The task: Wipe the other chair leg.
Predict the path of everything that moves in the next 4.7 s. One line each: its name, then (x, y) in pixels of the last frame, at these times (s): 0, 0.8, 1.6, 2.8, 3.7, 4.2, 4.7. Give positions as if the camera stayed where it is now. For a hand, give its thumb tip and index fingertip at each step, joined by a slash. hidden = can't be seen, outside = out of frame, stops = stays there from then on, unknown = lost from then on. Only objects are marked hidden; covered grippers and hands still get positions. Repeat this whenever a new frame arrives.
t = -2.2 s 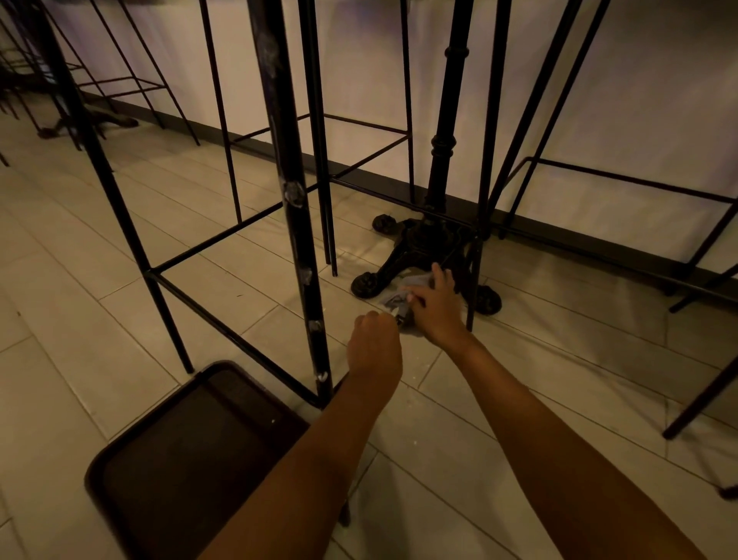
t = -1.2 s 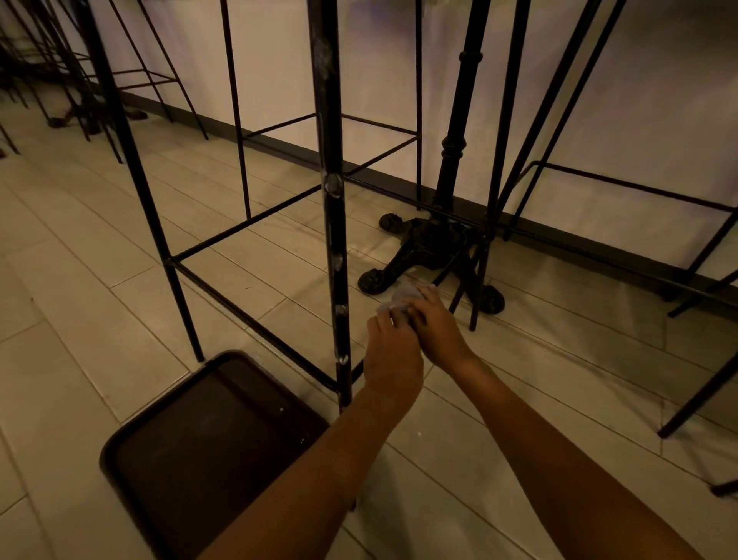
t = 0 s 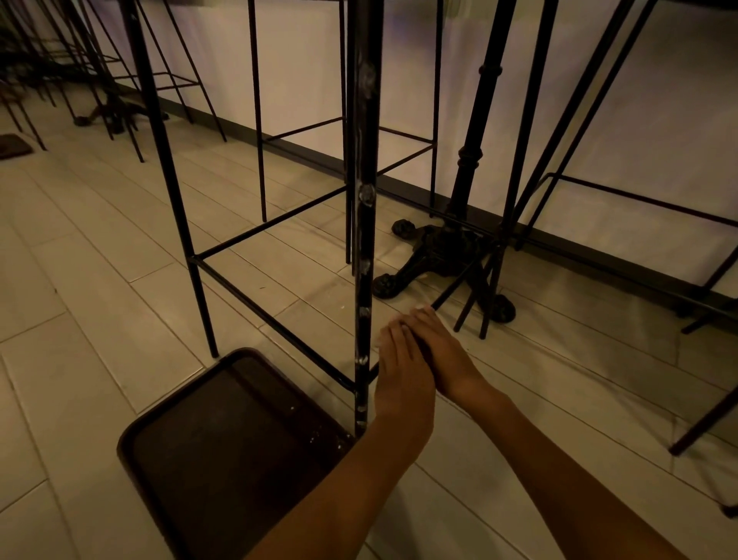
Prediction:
gray cloth rag: hidden (385, 356) (374, 380) (376, 392) (373, 383) (377, 388) (374, 398)
left hand: (415, 375)/(405, 320) (343, 380)/(349, 368) (350, 364)/(349, 351) (345, 369)/(353, 342) (344, 362)/(353, 338) unknown
right hand: (407, 333)/(398, 311) (391, 348)/(379, 340) (371, 368)/(359, 349) (379, 384)/(362, 361) (370, 376)/(358, 358) (384, 382)/(368, 357) (373, 388)/(360, 364)

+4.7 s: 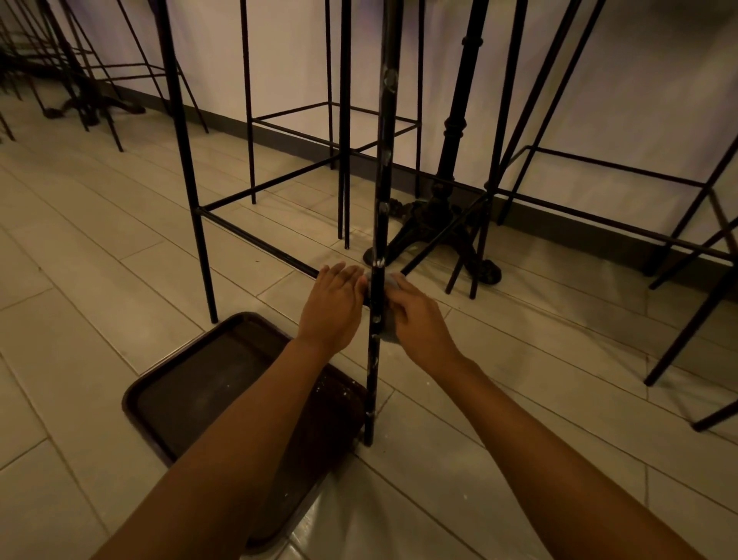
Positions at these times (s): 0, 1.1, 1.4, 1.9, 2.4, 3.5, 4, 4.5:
gray cloth rag: (387, 309) (400, 310) (409, 282) (420, 157) outside outside (372, 14) (371, 50)
left hand: (360, 277)/(362, 265) (354, 266)/(354, 255) (371, 225)/(378, 224) (391, 226)/(384, 213) (389, 224)/(386, 211) (388, 214)/(377, 195) (383, 218)/(372, 199) (386, 218)/(377, 195)
right hand: (387, 299)/(373, 281) (414, 300)/(399, 283) (424, 275)/(418, 253) (430, 154)/(451, 110) outside outside (394, 8)/outside (400, 41)/outside

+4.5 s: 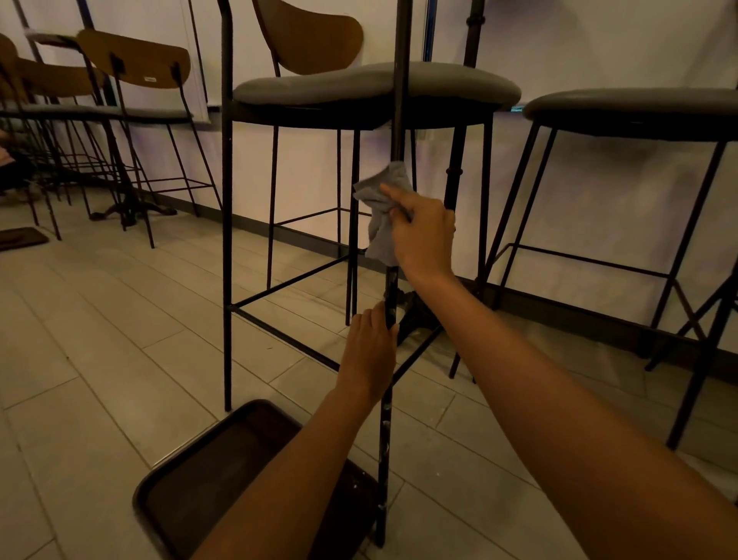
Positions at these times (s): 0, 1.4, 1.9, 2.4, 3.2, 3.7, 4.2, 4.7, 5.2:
gray cloth rag: (382, 211) (382, 268) (385, 286) (384, 282) (385, 261) (398, 272) (401, 287) (402, 341) (403, 340)
left hand: (394, 321)/(386, 301) (389, 328)/(381, 318) (391, 335)/(387, 316) (398, 330)/(385, 306) (425, 307)/(387, 273) (387, 286)/(386, 263) (391, 290)/(376, 257) (394, 348)/(381, 313) (404, 346)/(384, 310)
right hand: (401, 207)/(392, 183) (390, 261)/(386, 236) (385, 282)/(403, 246) (382, 280)/(399, 251) (390, 268)/(404, 261) (399, 221)/(403, 210) stops

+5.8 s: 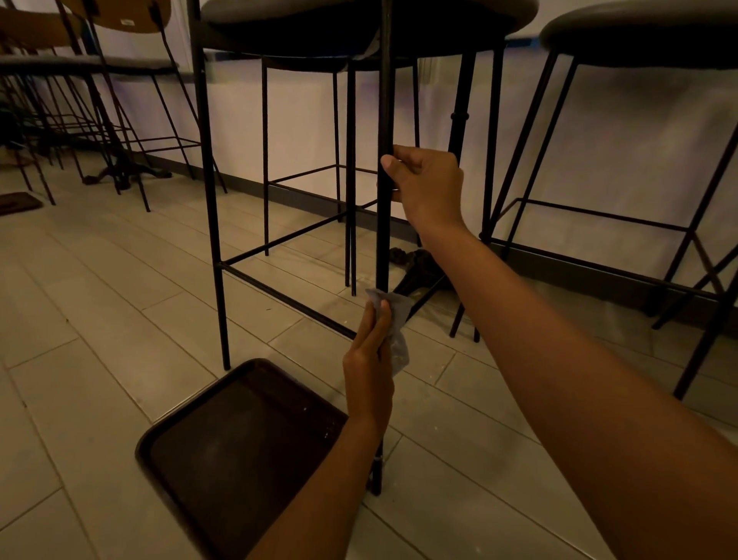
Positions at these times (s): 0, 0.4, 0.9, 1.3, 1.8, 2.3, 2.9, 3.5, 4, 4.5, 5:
gray cloth rag: (394, 327) (396, 334) (396, 346) (394, 354) (391, 368) (393, 376) (392, 370) (389, 385) (388, 398) (389, 405) (389, 416)
left hand: (391, 337)/(376, 301) (385, 340)/(384, 311) (385, 357)/(369, 324) (387, 367)/(376, 334) (386, 378)/(371, 348) (388, 383)/(368, 359) (390, 376)/(369, 350) (385, 386)/(373, 368) (384, 399)/(363, 376) (383, 407)/(375, 389) (381, 412)/(374, 403)
right hand: (386, 157)/(392, 147) (386, 158)/(396, 147) (386, 158)/(394, 148) (386, 159)/(393, 147) (386, 161)/(393, 149) (385, 163)/(390, 151) (390, 171)/(401, 155) (373, 309)/(389, 290) (372, 321)/(376, 311) (372, 324)/(380, 309) (373, 327)/(383, 312)

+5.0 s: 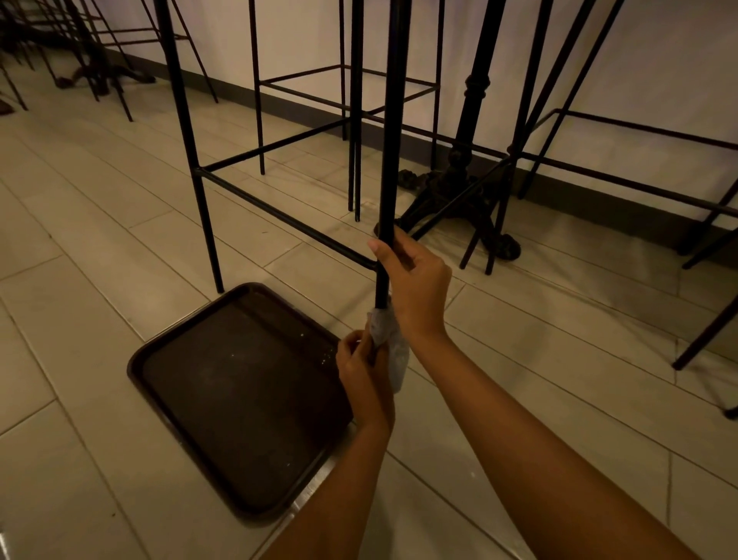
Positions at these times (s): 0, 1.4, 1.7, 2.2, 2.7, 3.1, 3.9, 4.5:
gray cloth rag: (390, 344) (390, 362) (391, 380) (390, 380) (387, 376) (381, 366) (370, 389) (367, 410)
left hand: (381, 340)/(373, 330) (382, 361)/(381, 351) (381, 377)/(383, 371) (378, 377)/(373, 375) (381, 381)/(371, 374) (385, 372)/(377, 370) (388, 333)/(374, 307) (383, 334)/(369, 309)
right hand: (376, 241)/(388, 226) (376, 246)/(390, 226) (376, 246)/(389, 226) (376, 248)/(388, 227) (406, 381)/(406, 368) (368, 376)/(379, 352) (373, 372)/(381, 356) (375, 386)/(373, 382)

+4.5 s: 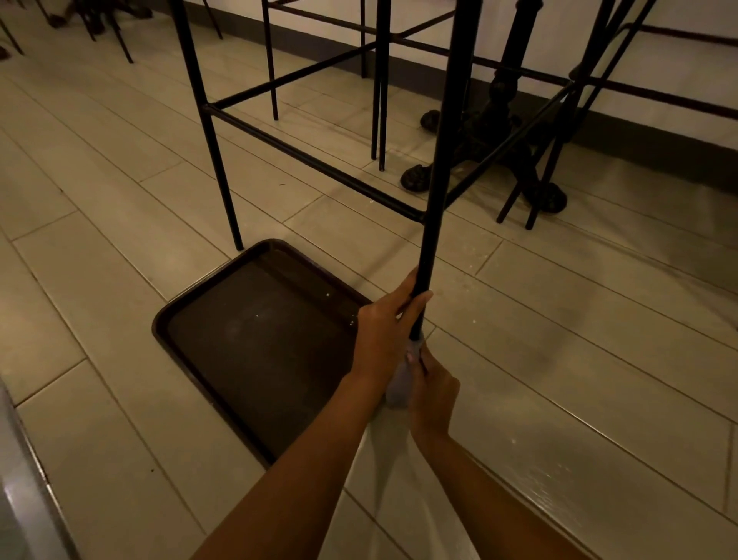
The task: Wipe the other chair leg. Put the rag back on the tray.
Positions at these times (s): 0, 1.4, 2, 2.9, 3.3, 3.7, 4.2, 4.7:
gray cloth rag: (402, 375) (398, 392) (399, 393) (406, 367) (413, 330) (413, 307) (404, 315) (354, 303)
left hand: (427, 297)/(409, 267) (430, 295)/(411, 263) (428, 294)/(411, 263) (419, 291)/(416, 276) (408, 289)/(418, 280) (406, 290)/(403, 257) (380, 314)/(366, 293) (311, 300)/(363, 318)
right hand: (412, 350)/(408, 346) (405, 367)/(404, 362) (411, 370)/(404, 372) (412, 331)/(406, 335) (423, 290)/(429, 277) (432, 257)/(427, 264) (429, 260)/(425, 264) (376, 263)/(350, 263)

